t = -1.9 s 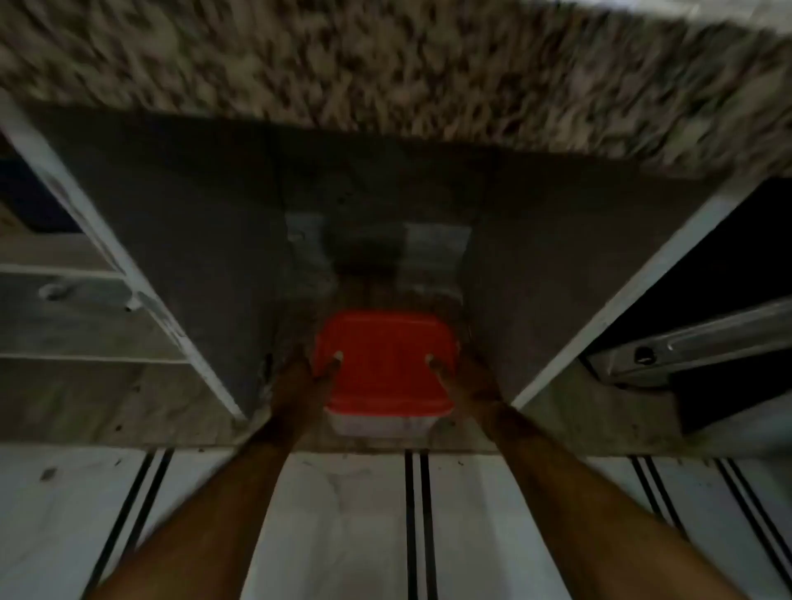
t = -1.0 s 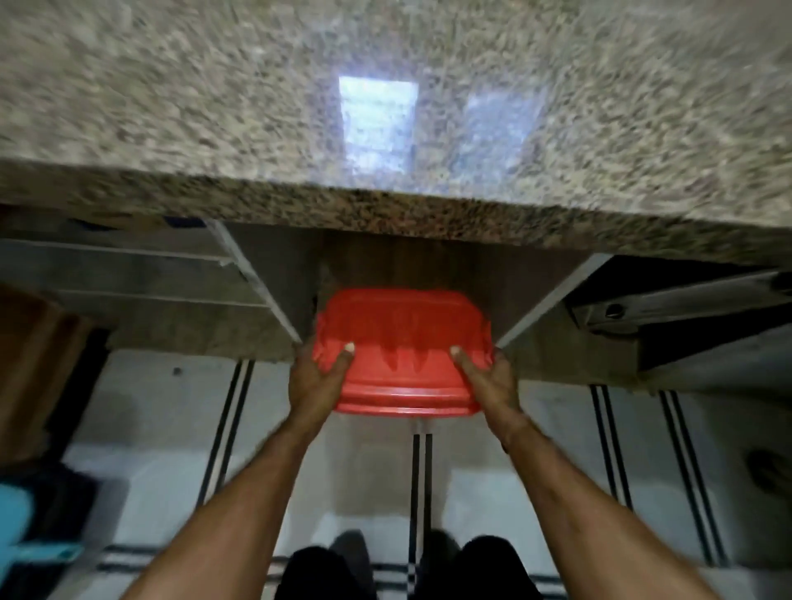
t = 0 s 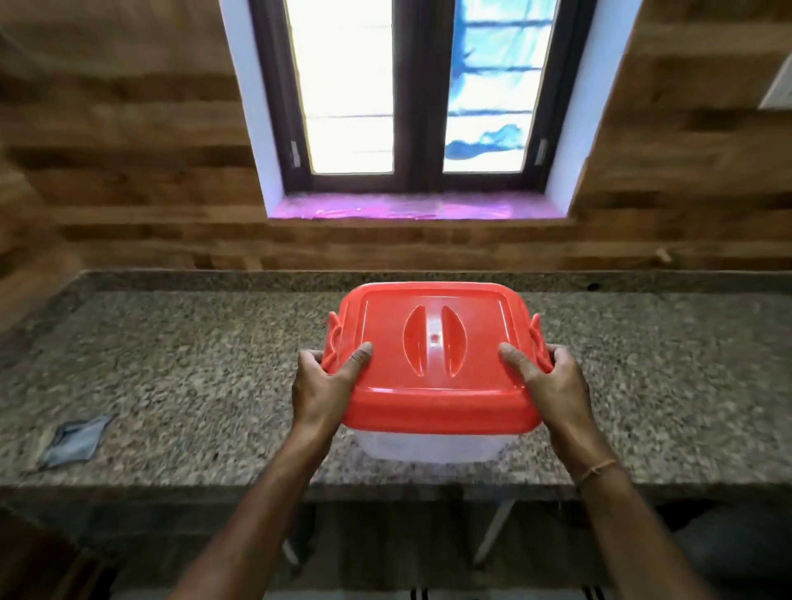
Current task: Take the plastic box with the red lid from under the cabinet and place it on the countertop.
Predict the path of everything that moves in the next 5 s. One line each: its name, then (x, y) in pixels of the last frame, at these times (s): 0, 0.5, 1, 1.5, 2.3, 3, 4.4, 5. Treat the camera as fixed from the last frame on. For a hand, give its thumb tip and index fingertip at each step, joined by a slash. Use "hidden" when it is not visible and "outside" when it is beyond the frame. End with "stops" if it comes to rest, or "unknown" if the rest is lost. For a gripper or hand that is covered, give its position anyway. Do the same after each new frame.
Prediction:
clear plastic box: (434, 444) (470, 339) (461, 337) (455, 331) stops
red plastic lid: (434, 354) (464, 293) (459, 295) (457, 291) (458, 289) (470, 256) (570, 355) (575, 349)
left hand: (369, 342)/(336, 354) (421, 281)/(393, 298) (383, 274)/(393, 302) (401, 265)/(410, 284) (394, 268)/(383, 269) (423, 233)/(393, 235) (531, 289)/(502, 272) (539, 282)/(499, 265)
right hand: (501, 346)/(526, 343) (506, 282)/(522, 292) (503, 263)/(515, 282) (513, 265)/(514, 293) (527, 266)/(513, 283) (517, 247)/(537, 248) (602, 351)/(617, 355) (605, 333)/(620, 326)

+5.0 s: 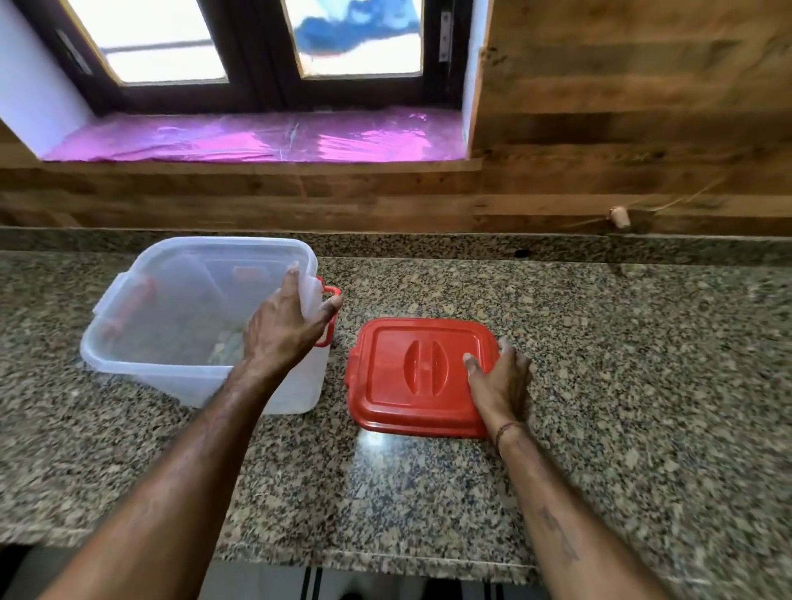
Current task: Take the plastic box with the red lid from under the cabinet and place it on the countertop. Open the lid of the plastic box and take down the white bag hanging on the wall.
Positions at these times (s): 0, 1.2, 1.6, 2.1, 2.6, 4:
red plastic lid: (424, 375) hidden hidden hidden hidden (323, 394)
left hand: (338, 296)/(293, 261) outside outside unknown
right hand: (467, 356)/(501, 341) outside outside outside outside (3, 246)/outside

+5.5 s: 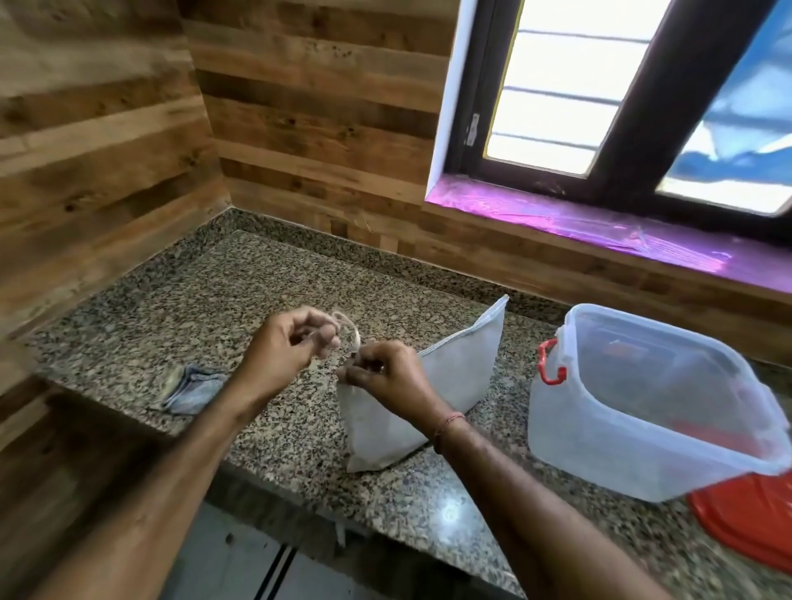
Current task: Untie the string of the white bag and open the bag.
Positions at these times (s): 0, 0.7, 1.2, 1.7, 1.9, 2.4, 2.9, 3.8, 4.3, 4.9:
white zippered bag: (423, 390) (411, 396) (427, 393) (444, 386) (446, 382) (446, 383) (439, 396) (423, 399) (422, 403) (428, 405)
left hand: (334, 331)/(336, 329) (351, 395)/(335, 402) (419, 369)/(396, 362) (409, 376)/(384, 384) (405, 380)/(385, 388) (430, 361)/(425, 335) (444, 356)/(437, 343) (430, 356)/(435, 361) (437, 361)/(439, 365) (438, 371)/(441, 372)
right hand: (333, 372)/(354, 382) (409, 332)/(420, 346) (440, 316)/(453, 331) (494, 292)/(497, 299) (504, 284)/(508, 287) (462, 303)/(497, 311) (439, 332)/(434, 347) (433, 331)/(435, 348) (435, 338)/(435, 353) (444, 346)/(439, 362)

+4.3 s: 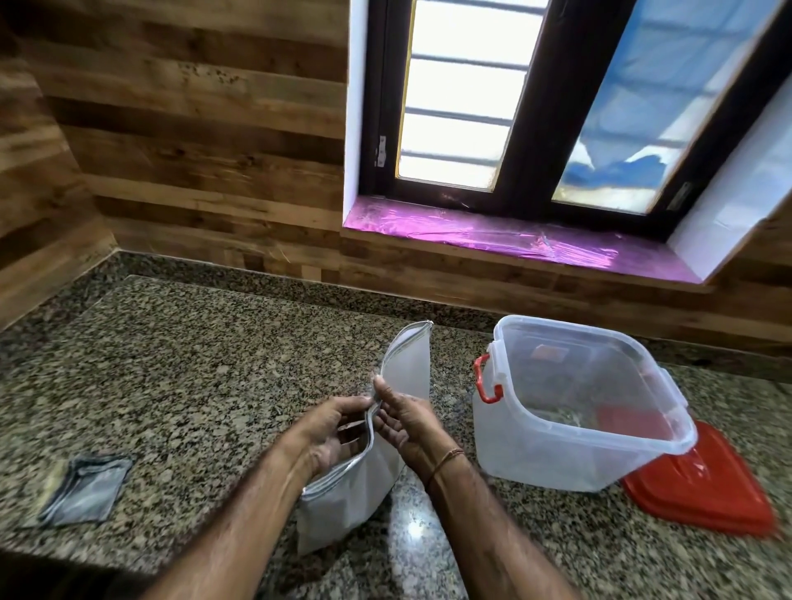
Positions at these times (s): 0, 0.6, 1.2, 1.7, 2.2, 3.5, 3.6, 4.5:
white zippered bag: (365, 458) (371, 458) (379, 439) (382, 435) (380, 431) (377, 440) (384, 443) (387, 452)
left hand: (376, 406)/(379, 409) (379, 415)/(383, 414) (369, 417)/(352, 410) (338, 429)/(335, 417) (309, 429)/(306, 437) (317, 499)/(300, 460) (320, 504)/(300, 463) (362, 496)/(330, 462)
right hand: (370, 381)/(373, 398) (382, 388)/(378, 407) (406, 386)/(402, 401) (408, 388)/(403, 402) (407, 379)/(404, 390) (417, 334)/(431, 340) (421, 339)/(435, 338) (412, 360)/(428, 368)

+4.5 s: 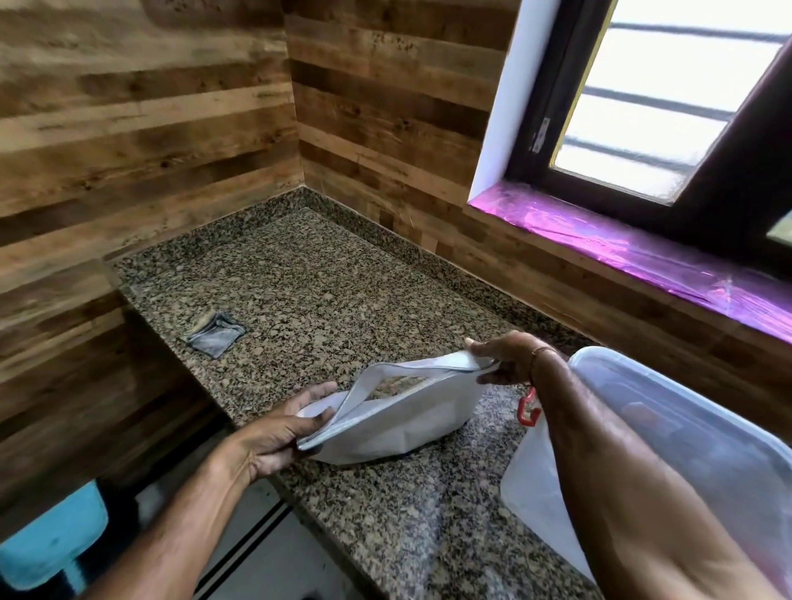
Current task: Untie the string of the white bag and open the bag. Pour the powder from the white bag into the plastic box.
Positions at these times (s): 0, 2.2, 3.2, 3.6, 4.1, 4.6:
white zippered bag: (394, 411) (393, 419) (686, 355) (703, 423) (684, 436) (688, 441)
left hand: (339, 422)/(345, 392) (346, 428)/(355, 415) (630, 357)/(633, 338) (635, 380)/(642, 355) (604, 344)/(571, 347) (645, 359)/(600, 350)
right hand: (462, 345)/(477, 362) (434, 379)/(451, 393) outside/(778, 348) outside/(791, 402) outside outside

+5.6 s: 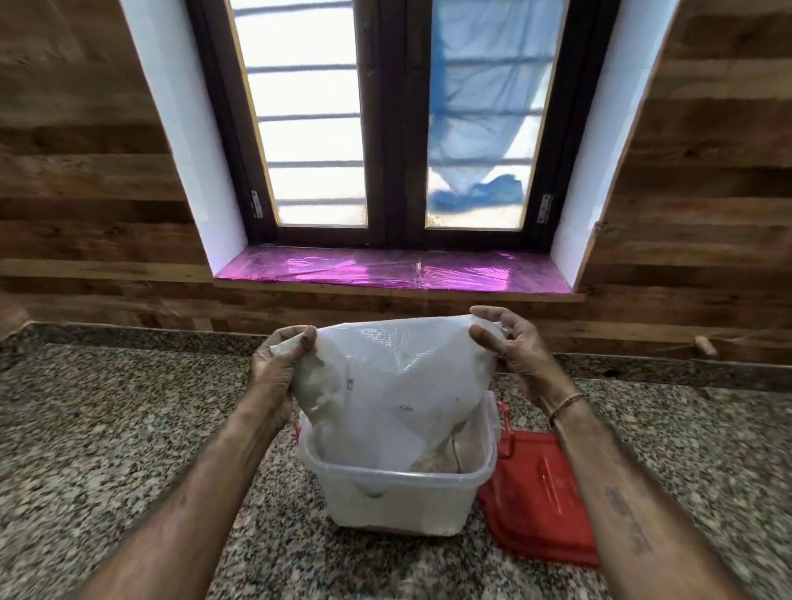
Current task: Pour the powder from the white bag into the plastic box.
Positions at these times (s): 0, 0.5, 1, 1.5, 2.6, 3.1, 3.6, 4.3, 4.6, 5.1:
white zippered bag: (394, 390) (394, 396) (396, 396) (401, 409) (400, 405) (407, 396) (401, 401) (394, 398) (387, 392) (376, 391)
left hand: (315, 335)/(309, 333) (330, 331)/(327, 336) (328, 327)/(325, 333) (413, 338)/(404, 342) (439, 309)/(441, 319) (432, 275)/(433, 296) (439, 329)/(433, 331) (393, 341)/(387, 343) (354, 341)/(345, 343) (322, 333)/(318, 342)
right hand: (472, 332)/(472, 314) (447, 339)/(459, 339) (451, 332)/(464, 339) (429, 329)/(435, 330) (442, 357)/(456, 359) (457, 360)/(477, 372) (455, 327)/(462, 320) (439, 328)/(440, 325) (437, 330)/(445, 331) (375, 330)/(383, 312)

